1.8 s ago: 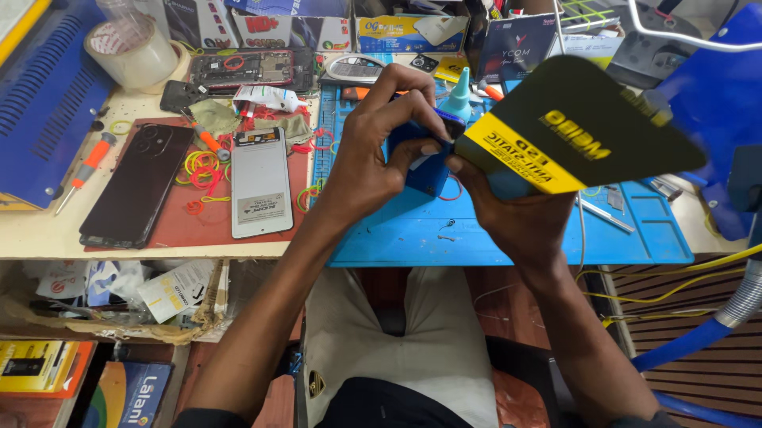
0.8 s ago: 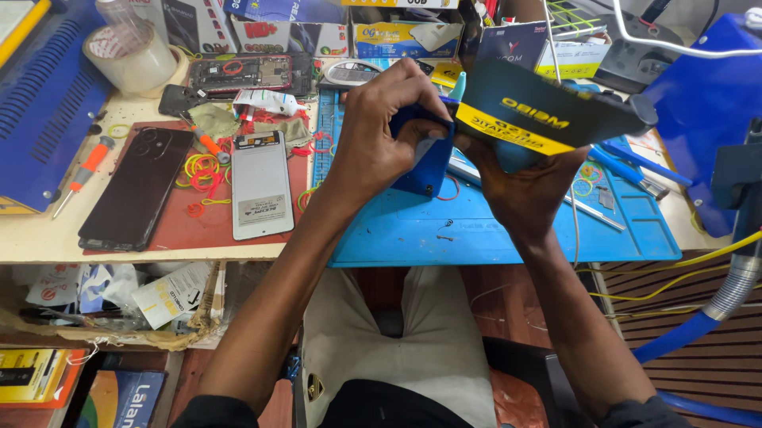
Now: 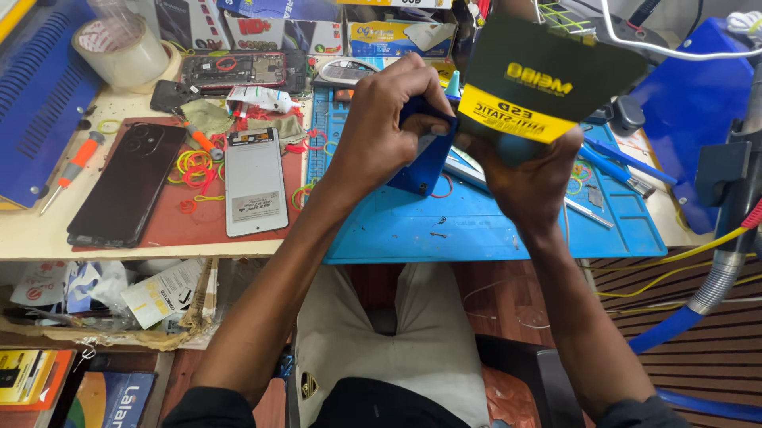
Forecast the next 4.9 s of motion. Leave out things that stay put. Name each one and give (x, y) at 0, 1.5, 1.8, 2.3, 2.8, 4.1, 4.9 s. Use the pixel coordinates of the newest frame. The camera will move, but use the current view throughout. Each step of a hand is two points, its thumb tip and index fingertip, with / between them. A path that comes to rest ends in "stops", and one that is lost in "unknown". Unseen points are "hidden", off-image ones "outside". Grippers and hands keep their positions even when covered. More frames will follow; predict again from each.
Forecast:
blue smartphone with loose black screen: (425, 147) (431, 150) (431, 151) (427, 143) (415, 152) (401, 171) (407, 154)
green and yellow MEIBO anti-static card: (538, 86) (554, 82) (549, 94) (556, 85) (546, 77) (538, 76) (569, 150)
left hand: (437, 124)/(441, 108) (429, 143)/(439, 123) (431, 145)/(443, 121) (448, 166)/(436, 130) (381, 148)/(442, 105) (434, 221)/(406, 169) (456, 166)/(411, 146)
right hand: (455, 140)/(487, 114) (462, 150)/(478, 131) (460, 143)/(475, 123) (461, 144)/(474, 121) (456, 130)/(467, 100) (443, 128)/(446, 105) (456, 164)/(502, 134)

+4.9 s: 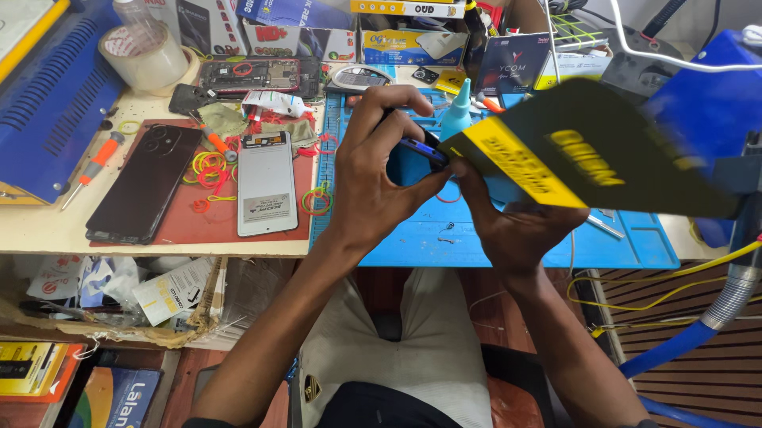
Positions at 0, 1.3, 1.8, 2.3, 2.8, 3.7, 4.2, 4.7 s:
blue smartphone with loose black screen: (414, 155) (397, 144) (392, 141) (389, 145) (396, 137) (385, 143) (381, 140) (378, 145)
green and yellow MEIBO anti-static card: (574, 152) (511, 142) (458, 147) (501, 174) (503, 153) (550, 129) (536, 141) (545, 134)
left hand: (462, 167)/(418, 147) (405, 159)/(397, 118) (400, 156)/(394, 124) (412, 200)/(400, 132) (426, 167)/(402, 140) (371, 133)/(404, 123) (377, 155)/(374, 134) (368, 186)/(364, 162)
right hand: (462, 165)/(507, 136) (428, 154)/(444, 135) (422, 164)/(437, 143) (420, 168)/(437, 149) (423, 196)/(437, 163) (446, 158)/(467, 124) (438, 152)/(462, 110) (428, 173)/(447, 154)

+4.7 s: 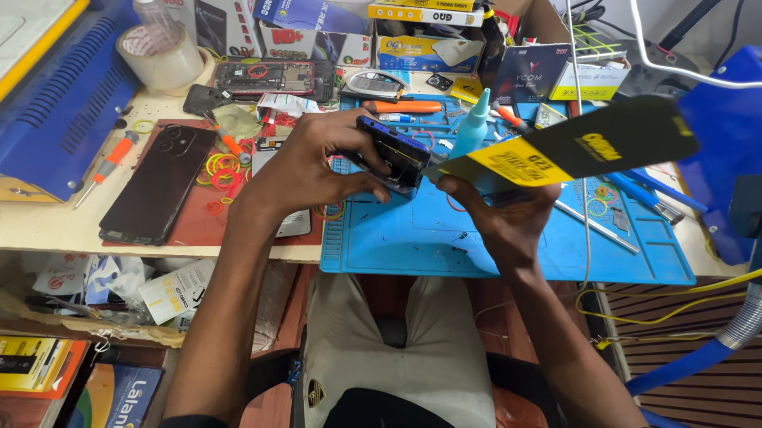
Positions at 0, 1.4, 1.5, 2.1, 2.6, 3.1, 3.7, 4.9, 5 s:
blue smartphone with loose black screen: (395, 155) (404, 160) (401, 158) (400, 160) (397, 148) (404, 151) (410, 159) (413, 177) (410, 171)
green and yellow MEIBO anti-static card: (567, 150) (509, 189) (504, 185) (476, 228) (514, 185) (529, 183) (528, 155) (520, 151) (521, 152)
left hand: (383, 195)/(380, 171) (363, 183)/(400, 173) (367, 182)/(398, 172) (395, 214)/(397, 182) (404, 198)/(392, 165) (379, 190)/(428, 129) (405, 212)/(424, 161) (415, 188)/(426, 126) (419, 191)/(392, 82)
right hand: (444, 184)/(464, 165) (433, 192)/(447, 175) (434, 197)/(447, 179) (432, 195)/(444, 181) (445, 197)/(454, 180) (439, 192)/(440, 170) (435, 193)/(443, 148) (438, 198)/(436, 155) (439, 194)/(440, 156)

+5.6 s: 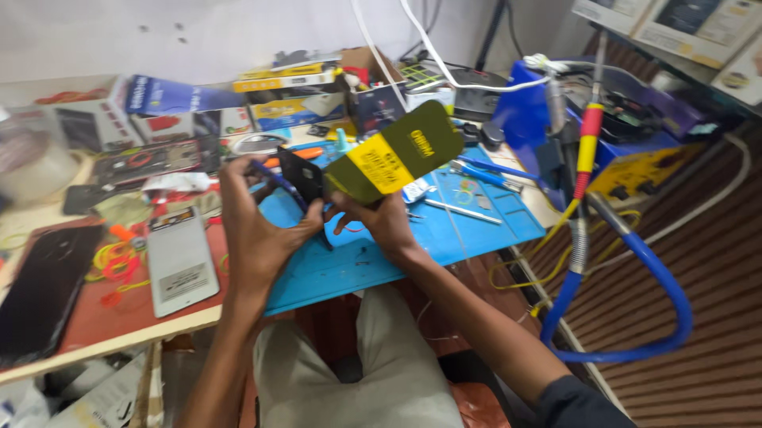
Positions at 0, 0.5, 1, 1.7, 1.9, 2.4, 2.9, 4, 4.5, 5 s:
blue smartphone with loose black screen: (298, 193) (304, 192) (313, 190) (308, 188) (297, 188) (292, 185) (293, 185) (298, 189) stops
green and yellow MEIBO anti-static card: (394, 153) (403, 160) (407, 160) (414, 155) (412, 153) (408, 150) (409, 152) (415, 153) (432, 154) (429, 164)
left hand: (319, 200)/(260, 157) (328, 197)/(268, 157) (335, 190)/(276, 149) (334, 186)/(269, 152) (329, 187)/(262, 155) (325, 182)/(256, 149) (328, 183)/(263, 151) (333, 180)/(269, 162) (314, 187)/(294, 171) (338, 177)/(285, 164)
right hand: (338, 196)/(337, 184) (342, 195)/(342, 188) (346, 194)/(347, 182) (349, 189)/(350, 183) (345, 190)/(347, 191) (334, 188)/(338, 188) (337, 189)/(341, 188) (342, 188)/(344, 188) (354, 182)/(359, 160) (350, 187)/(355, 165)

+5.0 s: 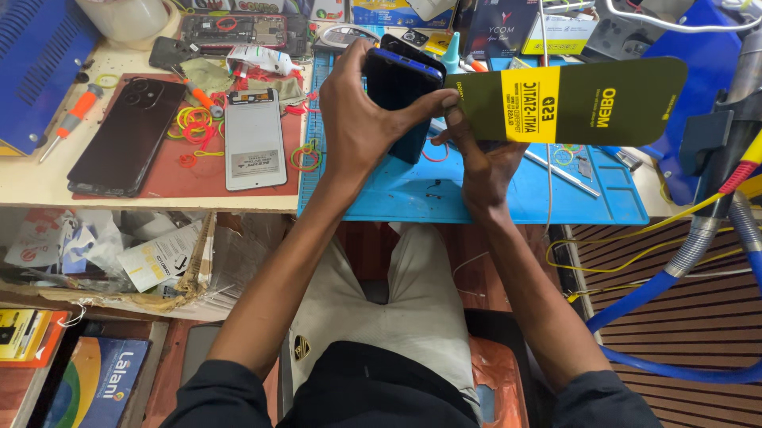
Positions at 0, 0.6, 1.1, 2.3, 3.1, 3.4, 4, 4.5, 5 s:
blue smartphone with loose black screen: (402, 101) (408, 93) (406, 85) (406, 85) (404, 80) (396, 81) (376, 99) (389, 95) (396, 88)
green and yellow MEIBO anti-static card: (564, 103) (559, 96) (551, 90) (657, 232) (565, 118) (553, 79) (468, 76) (505, 117) (509, 73)
left hand: (451, 93)/(390, 65) (447, 92)/(405, 56) (445, 96)/(399, 30) (436, 105)/(395, 35) (437, 92)/(388, 47) (416, 85)/(379, 29) (391, 109)/(358, 34) (405, 107)/(374, 38) (408, 108)/(379, 54)
right hand: (454, 112)/(467, 86) (451, 112)/(462, 91) (448, 112)/(462, 96) (480, 194)/(479, 181) (433, 156)/(431, 137) (460, 142)/(472, 98) (452, 145)/(459, 116) (429, 133)/(433, 112) (421, 118)/(428, 106)

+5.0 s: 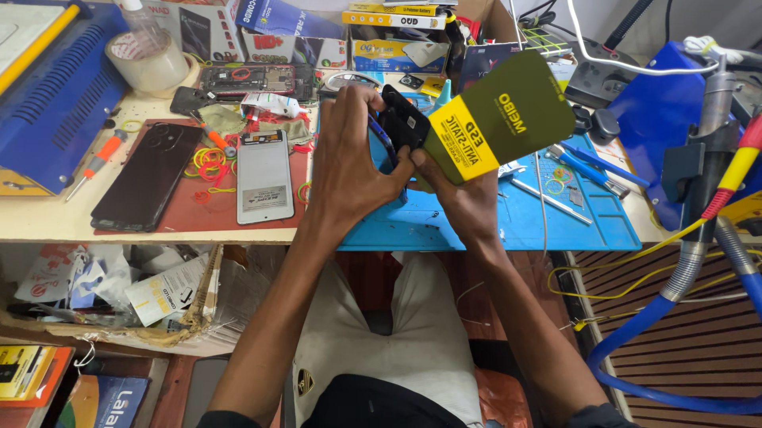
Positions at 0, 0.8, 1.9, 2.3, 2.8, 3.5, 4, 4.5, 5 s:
blue smartphone with loose black screen: (394, 133) (396, 151) (386, 156) (381, 146) (382, 149) (382, 153) (373, 149) (395, 156) (383, 189)
green and yellow MEIBO anti-static card: (494, 119) (484, 101) (477, 135) (488, 140) (497, 157) (506, 156) (510, 175) (502, 178) (485, 205)
left hand: (406, 149)/(379, 105) (396, 167)/(387, 135) (384, 199)/(376, 146) (385, 148)/(354, 113) (368, 154)/(361, 118) (373, 159)/(368, 110) (359, 163)/(366, 140) (315, 104)/(357, 122) (325, 107)/(426, 141)
right hand: (418, 158)/(424, 147) (413, 165)/(424, 132) (413, 182)/(424, 163) (417, 176)/(432, 154) (427, 173)/(438, 156) (437, 168)/(455, 153) (430, 167)/(451, 150) (440, 157)/(457, 150) (433, 182)/(436, 148)

